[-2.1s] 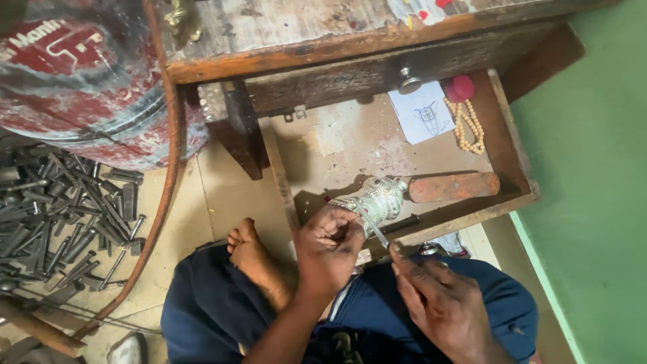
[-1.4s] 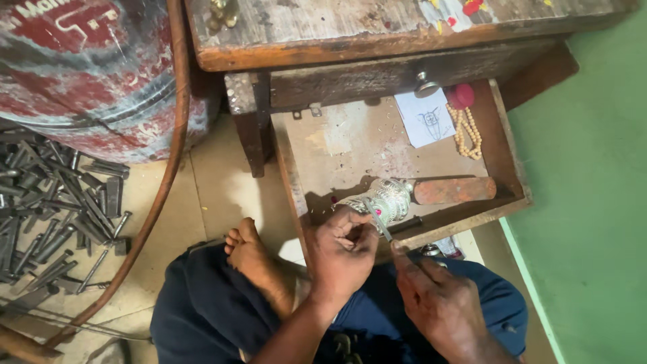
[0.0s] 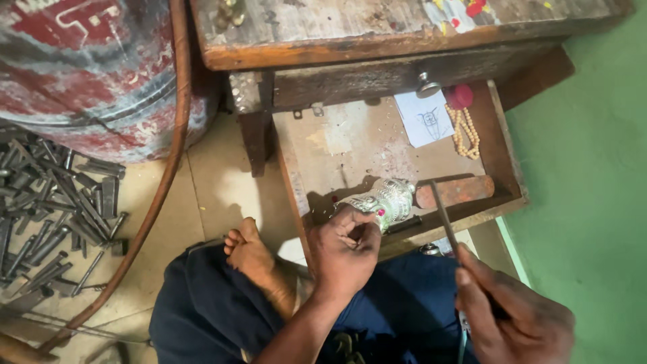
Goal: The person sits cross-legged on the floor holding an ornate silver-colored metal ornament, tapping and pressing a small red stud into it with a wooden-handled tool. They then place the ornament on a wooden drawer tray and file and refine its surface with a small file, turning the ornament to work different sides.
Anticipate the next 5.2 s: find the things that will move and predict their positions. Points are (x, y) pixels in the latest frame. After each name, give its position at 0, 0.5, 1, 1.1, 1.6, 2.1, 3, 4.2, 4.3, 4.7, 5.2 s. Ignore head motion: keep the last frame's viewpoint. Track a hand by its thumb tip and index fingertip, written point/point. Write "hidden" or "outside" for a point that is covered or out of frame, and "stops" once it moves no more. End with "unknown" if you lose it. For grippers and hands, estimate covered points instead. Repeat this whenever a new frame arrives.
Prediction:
ornate silver ornament with red stud: (386, 201) (407, 202) (431, 191) (437, 188) (428, 201) (429, 199) (428, 191) (420, 177) stops
small slim metal file: (448, 229) (455, 250) (454, 219) (462, 217) (450, 224) (434, 213) (419, 220) (413, 211) (405, 207) (406, 205) (406, 202)
left hand: (374, 222)/(376, 219) (389, 226)/(386, 216) (422, 209)/(407, 186) (415, 204)/(403, 179) (402, 199)/(403, 179) (406, 205)/(410, 187) (404, 205)/(411, 191) (393, 200)/(405, 190) (393, 202)/(405, 192) stops
right hand: (461, 276)/(464, 251) (471, 292)/(469, 266) (473, 247)/(460, 223) (483, 250)/(472, 225) (468, 257)/(460, 229) (448, 239)/(439, 214) (435, 240)/(421, 219) (429, 233)/(415, 212) (427, 234)/(413, 214) (427, 230)/(413, 210) (430, 228)/(417, 208)

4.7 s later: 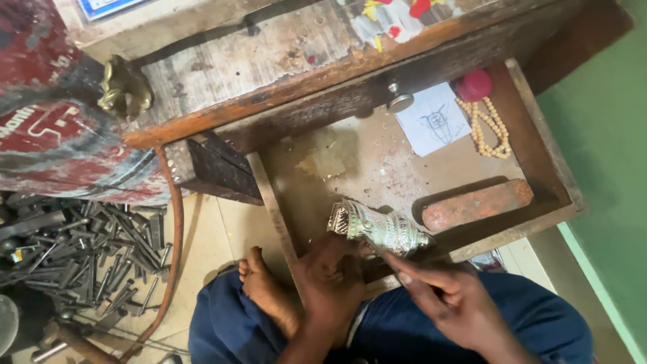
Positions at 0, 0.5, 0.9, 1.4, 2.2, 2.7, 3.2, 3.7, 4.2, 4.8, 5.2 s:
small slim metal file: (380, 251) (378, 249) (377, 247) (379, 249) (374, 249) (376, 250) (383, 252) (387, 250) (372, 248) (372, 248) (464, 279)
left hand: (347, 257)/(355, 252) (347, 259)/(355, 250) (348, 254)/(354, 247) (346, 256)/(349, 254) (344, 254)/(354, 251) (347, 258)/(352, 252) (351, 248)/(356, 246) (349, 249)/(355, 244) (345, 253)/(352, 248) (348, 255)/(349, 254) (365, 246)/(359, 236)
right hand: (403, 281)/(388, 256) (406, 279)/(391, 255) (405, 280)/(391, 256) (407, 283)/(390, 259) (401, 284)/(388, 260) (402, 283)/(386, 258) (403, 282)/(387, 256) (410, 276)/(395, 250) (397, 280)/(380, 256) (399, 276)/(382, 248) (479, 319)/(475, 287)

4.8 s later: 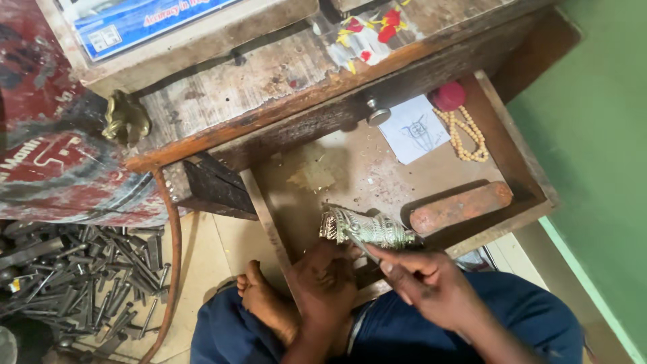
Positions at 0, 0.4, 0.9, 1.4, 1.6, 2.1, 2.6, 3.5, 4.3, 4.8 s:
ornate silver ornament with red stud: (367, 230) (372, 238) (362, 237) (327, 236) (326, 241) (324, 237) (317, 239) (299, 236) (291, 238) (300, 241)
small slim metal file: (365, 249) (454, 273) (416, 264) (364, 234) (362, 229) (360, 224) (352, 232) (356, 272) (366, 283) (363, 281)
left hand: (342, 256)/(343, 255) (359, 247)/(352, 238) (328, 264)/(301, 235) (340, 276)/(308, 243) (344, 296)/(308, 250) (344, 278)/(291, 225) (328, 289)/(309, 261) (299, 272)/(291, 261) (293, 276)/(283, 266) (308, 284)/(291, 269)
right hand: (392, 273)/(374, 248) (470, 310)/(464, 280) (393, 285)/(411, 257) (346, 260)/(356, 228) (350, 259)/(358, 226) (348, 255)/(356, 223) (344, 268)/(351, 234) (390, 309)/(378, 286) (425, 338)/(392, 311) (404, 313)/(393, 297)

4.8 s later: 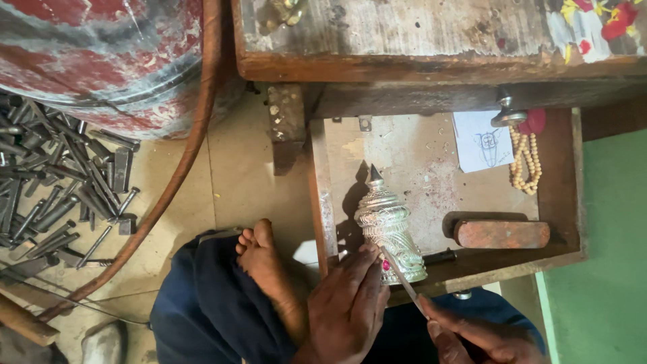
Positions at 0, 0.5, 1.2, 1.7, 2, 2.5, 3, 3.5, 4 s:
ornate silver ornament with red stud: (389, 231) (387, 229) (386, 230) (378, 229) (378, 230) (382, 229) (387, 233) (410, 248) (429, 254)
small slim metal file: (403, 280) (402, 280) (402, 284) (399, 286) (395, 286) (394, 285) (430, 287) (434, 282) (473, 281)
left hand: (385, 280)/(379, 261) (380, 276)/(376, 258) (371, 273)/(370, 263) (363, 275)/(365, 264) (364, 273)/(363, 265) (366, 274)/(368, 264) (374, 279)/(370, 262) (398, 301)/(393, 261) (442, 313)/(426, 272)
right hand: (446, 325)/(437, 306) (442, 325)/(434, 307) (445, 335)/(429, 309) (439, 330)/(422, 308) (427, 329)/(418, 310) (429, 326)/(420, 310) (463, 329)/(461, 305) (448, 322)/(447, 295) (469, 323)/(472, 287)

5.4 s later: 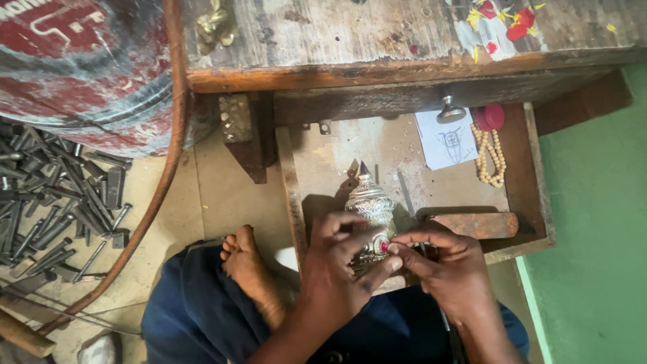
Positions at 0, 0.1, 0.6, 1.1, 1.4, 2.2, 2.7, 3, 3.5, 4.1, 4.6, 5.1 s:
ornate silver ornament with red stud: (370, 216) (369, 217) (379, 223) (393, 234) (397, 235) (408, 227) (408, 225) (406, 225) (404, 224) (407, 231) stops
small slim metal file: (419, 243) (417, 242) (435, 256) (442, 269) (449, 274) (397, 277) (399, 280) (398, 275) (417, 278) (444, 267) (400, 276) (380, 269)
left hand: (397, 264)/(378, 229) (394, 259)/(368, 208) (399, 267)/(365, 194) (416, 287)/(383, 197) (416, 284)/(395, 207) (420, 276)/(401, 211) (421, 276)/(401, 212) (417, 275)/(401, 213) (416, 275)/(400, 213) (420, 278)/(403, 219) stops
right hand: (398, 250)/(396, 241) (395, 250)/(394, 238) (403, 257)/(406, 229) (410, 275)/(415, 243) (420, 280)/(442, 233) (420, 316)/(413, 285) (422, 310)/(414, 285) (421, 305)/(413, 280) (433, 303)/(428, 279) (472, 297)/(456, 269) (426, 310)/(421, 285) (407, 313)/(403, 287)

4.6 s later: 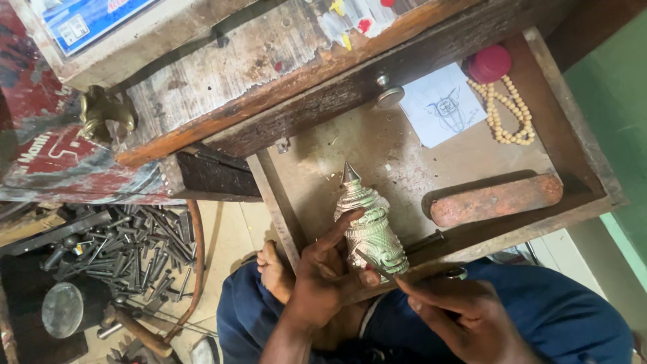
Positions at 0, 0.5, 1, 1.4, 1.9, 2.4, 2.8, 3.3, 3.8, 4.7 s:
ornate silver ornament with red stud: (368, 224) (367, 224) (366, 227) (366, 228) (366, 231) (365, 235) (364, 233) (365, 234) (361, 248) (337, 249)
small slim metal file: (384, 272) (371, 266) (384, 280) (374, 275) (366, 269) (419, 287) (393, 286) (378, 278) (519, 246) (417, 254)
left hand: (378, 278)/(364, 214) (377, 280)/(363, 215) (378, 282)/(363, 217) (376, 284)/(362, 219) (376, 288)/(363, 221) (379, 289)/(364, 223) (377, 288)/(364, 222) (378, 289)/(365, 222) (378, 303)/(363, 231) (365, 310)/(317, 228)
right hand: (420, 306)/(407, 279) (407, 309)/(397, 282) (413, 312)/(401, 289) (409, 310)/(400, 291) (409, 303)/(397, 277) (460, 332)/(444, 299) (426, 316)/(416, 293) (420, 316)/(405, 290) (535, 296)/(523, 256) (382, 263)/(403, 245)

